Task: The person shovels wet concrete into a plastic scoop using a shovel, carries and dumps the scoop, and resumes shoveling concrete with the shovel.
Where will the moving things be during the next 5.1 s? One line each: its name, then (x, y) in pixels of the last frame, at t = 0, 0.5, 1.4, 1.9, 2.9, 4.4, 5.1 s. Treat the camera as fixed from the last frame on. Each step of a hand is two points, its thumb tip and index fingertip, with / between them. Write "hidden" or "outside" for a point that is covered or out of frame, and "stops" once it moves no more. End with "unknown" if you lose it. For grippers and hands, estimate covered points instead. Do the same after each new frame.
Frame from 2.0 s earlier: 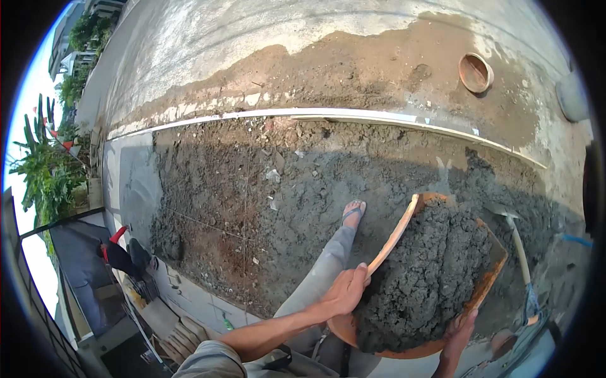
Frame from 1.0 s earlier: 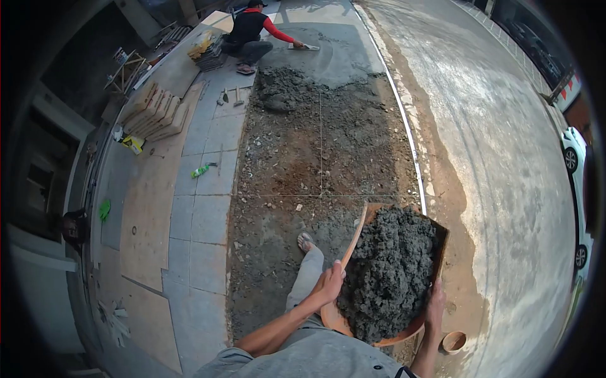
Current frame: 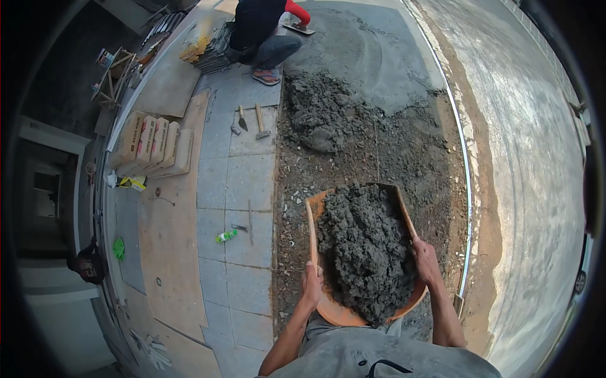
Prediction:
orange plastic scoop: (365, 257) (352, 219) (334, 190) (339, 210) (338, 206) (354, 230) (324, 227)
left hand: (307, 264)/(317, 279) (295, 153)/(302, 167) (322, 119)/(321, 126) (315, 134)/(316, 142) (280, 159)/(284, 164) (293, 170)/(296, 177) (283, 161)/(286, 165)
right hand: (416, 241)/(418, 258) (394, 138)/(394, 157) (367, 131)/(365, 139) (364, 133)/(365, 143) (321, 131)/(325, 137) (349, 151)/(349, 152) (357, 159)/(354, 160)

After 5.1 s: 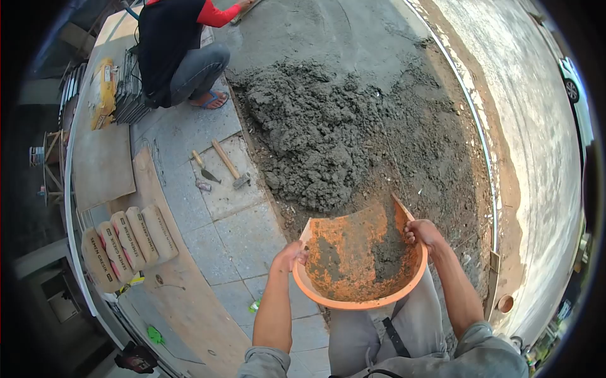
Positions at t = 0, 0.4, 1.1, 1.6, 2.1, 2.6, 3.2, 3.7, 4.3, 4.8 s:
orange plastic scoop: (360, 257) (322, 243) (368, 167) (430, 194) (443, 318) (432, 337) stops
wooden shovel with blue grip: hidden hidden (463, 368) (463, 368) (463, 368) (463, 368) (463, 368) (462, 368) outside outside
left hand: (301, 239)/(307, 242) (318, 283)/(327, 293) (438, 292)/(433, 298) (493, 325)/(490, 329) outside outside (467, 370)/(465, 368) outside outside outside
right hand: (410, 217)/(408, 222) (469, 270)/(465, 276) (453, 357)/(455, 352) outside/(433, 376) outside outside outside outside outside outside

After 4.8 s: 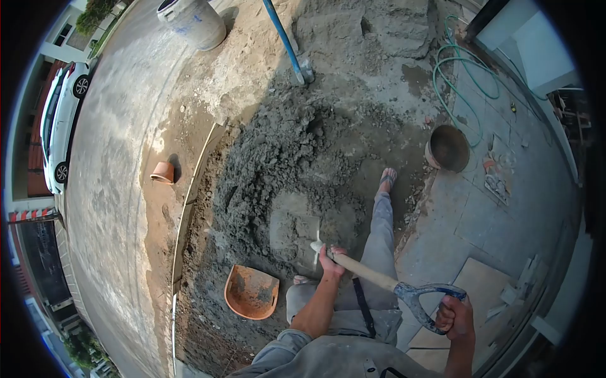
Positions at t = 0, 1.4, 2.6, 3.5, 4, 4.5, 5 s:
wooden shovel with blue grip: (365, 271) (344, 153) (371, 133) (401, 76) (369, 100) (339, 119) (380, 92)
left hand: (323, 241)/(330, 245) (316, 117)/(319, 120) (340, 109)/(345, 111) (372, 72)/(375, 73) (338, 88)/(341, 90) (301, 91)/(304, 94) (352, 75)/(355, 78)
right hand: (446, 295)/(452, 301) (389, 171)/(401, 169) (454, 146)/(463, 145) (436, 41)/(441, 46) (412, 65)/(415, 69) (396, 83)/(402, 80) (444, 60)/(451, 68)

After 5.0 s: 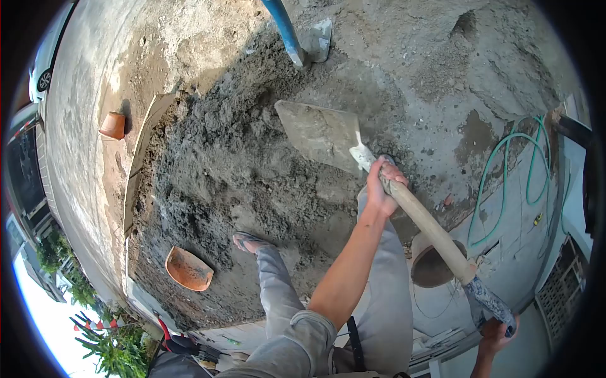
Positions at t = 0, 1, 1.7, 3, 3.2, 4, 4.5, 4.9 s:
wooden shovel with blue grip: (407, 200) (355, 216) (231, 278) (363, 123) (370, 140) (382, 224) (496, 166) (382, 149)
left hand: (381, 157)/(381, 169) (332, 183)/(335, 189) (208, 239)/(210, 247) (329, 101)/(332, 106) (340, 111)/(344, 117) (315, 177)/(323, 181) (476, 137)/(479, 143) (331, 128)/(334, 135)
right hand: (504, 324)/(501, 319) (455, 267)/(453, 282) (314, 348)/(314, 347) (451, 149)/(453, 158) (452, 179)/(455, 177) (471, 295)/(478, 286) (575, 210)/(571, 219) (484, 163)/(492, 168)

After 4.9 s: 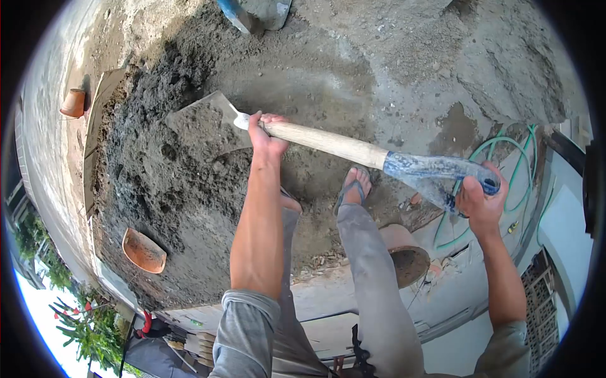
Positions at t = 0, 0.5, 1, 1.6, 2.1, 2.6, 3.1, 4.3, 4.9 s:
wooden shovel with blue grip: (317, 140) (419, 237) (487, 145) (281, 233) (261, 274) (427, 194) (280, 259) (434, 202) (281, 270)
left hand: (266, 108)/(267, 117) (356, 155)/(367, 159) (448, 122)/(455, 130) (254, 211)/(257, 214) (230, 255)/(233, 259) (378, 171)/(387, 180) (265, 239)/(270, 244) (385, 183)/(400, 186) (268, 262)/(270, 257)
right hand: (469, 181)/(480, 189) (524, 363)/(521, 358) unknown

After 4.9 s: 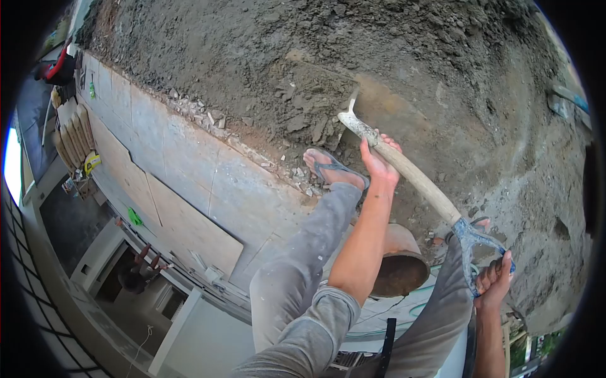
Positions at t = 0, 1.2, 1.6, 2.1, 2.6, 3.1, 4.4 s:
wooden shovel with blue grip: (407, 170) (478, 182) (512, 201) (307, 40) (301, 61) (530, 118) (344, 116)
left hand: (364, 131)/(377, 131) (433, 94)/(435, 110) (477, 139)/(486, 155) (278, 25)/(287, 29) (294, 7)/(292, 14) (496, 32)/(494, 44) (385, 100)/(381, 110)
right hand: (511, 251)/(500, 272) (535, 297)/(524, 315) (557, 313)/(551, 317) (459, 103)/(455, 134) (408, 187)/(405, 206) (535, 282)/(526, 294) (448, 274)/(450, 271)

